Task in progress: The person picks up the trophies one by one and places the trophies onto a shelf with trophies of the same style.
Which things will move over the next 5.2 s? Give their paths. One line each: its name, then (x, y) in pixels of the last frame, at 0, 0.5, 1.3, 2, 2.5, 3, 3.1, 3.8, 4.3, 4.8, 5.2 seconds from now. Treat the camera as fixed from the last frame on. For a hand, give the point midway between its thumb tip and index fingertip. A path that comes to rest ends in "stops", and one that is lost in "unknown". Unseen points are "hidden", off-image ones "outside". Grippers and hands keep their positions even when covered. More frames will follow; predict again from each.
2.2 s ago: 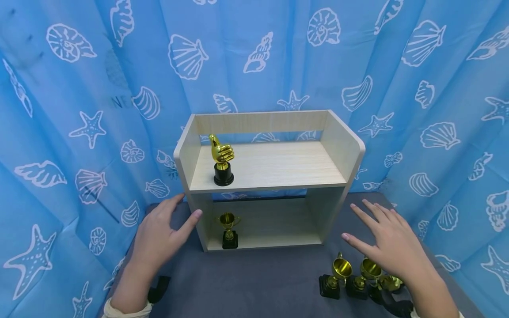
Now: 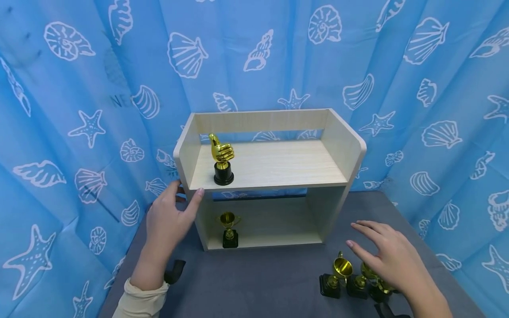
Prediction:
right hand: (353, 237) (354, 238) (355, 243) (357, 242) (354, 244) (351, 245) (350, 246) (345, 252) (345, 257) (342, 261) (342, 267)

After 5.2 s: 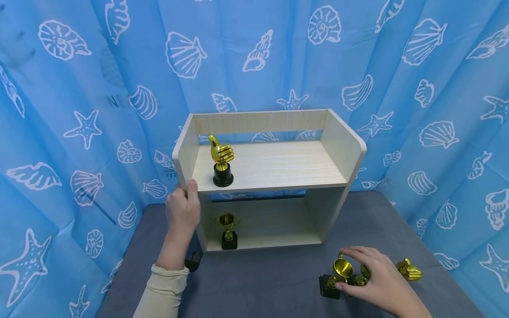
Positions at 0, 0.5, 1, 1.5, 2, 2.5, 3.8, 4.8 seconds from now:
gold cup trophy with black base: (336, 277) (336, 277) (336, 277) (335, 275) (334, 275) (332, 277) (324, 276) (324, 273)
right hand: (342, 267) (342, 269) (340, 268) (338, 266) (336, 265) (335, 266) (328, 264) (328, 262)

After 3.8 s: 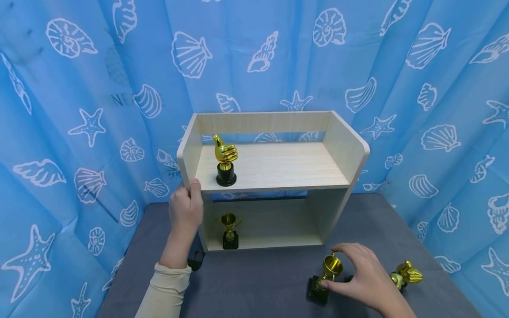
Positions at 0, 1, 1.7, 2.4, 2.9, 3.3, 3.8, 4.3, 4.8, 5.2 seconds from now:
gold cup trophy with black base: (326, 277) (326, 274) (326, 271) (324, 266) (319, 265) (316, 261) (315, 257) (313, 252) (309, 253) (307, 253)
right hand: (330, 265) (330, 263) (330, 261) (328, 255) (323, 252) (320, 248) (320, 244) (317, 240) (313, 240) (312, 241)

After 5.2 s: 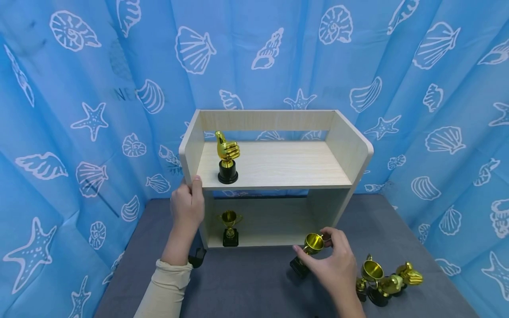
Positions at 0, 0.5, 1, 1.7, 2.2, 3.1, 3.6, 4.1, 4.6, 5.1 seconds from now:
gold cup trophy with black base: (308, 253) (305, 252) (302, 247) (300, 243) (296, 242) (286, 238) (280, 237) (276, 233) (274, 231) (272, 228)
right hand: (313, 240) (309, 239) (306, 235) (305, 231) (301, 229) (290, 226) (283, 224) (280, 222) (277, 220) (275, 217)

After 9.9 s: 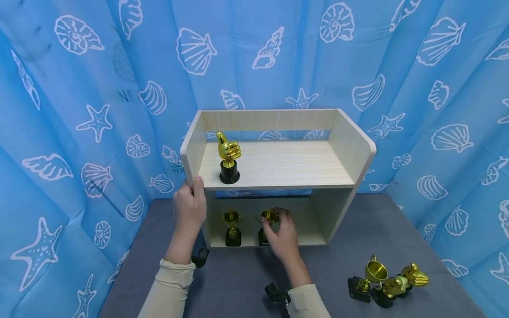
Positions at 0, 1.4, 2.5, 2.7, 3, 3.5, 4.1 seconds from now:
right hand: (271, 214) (271, 213) (280, 211) (283, 211) (286, 212) (289, 212) (292, 213)

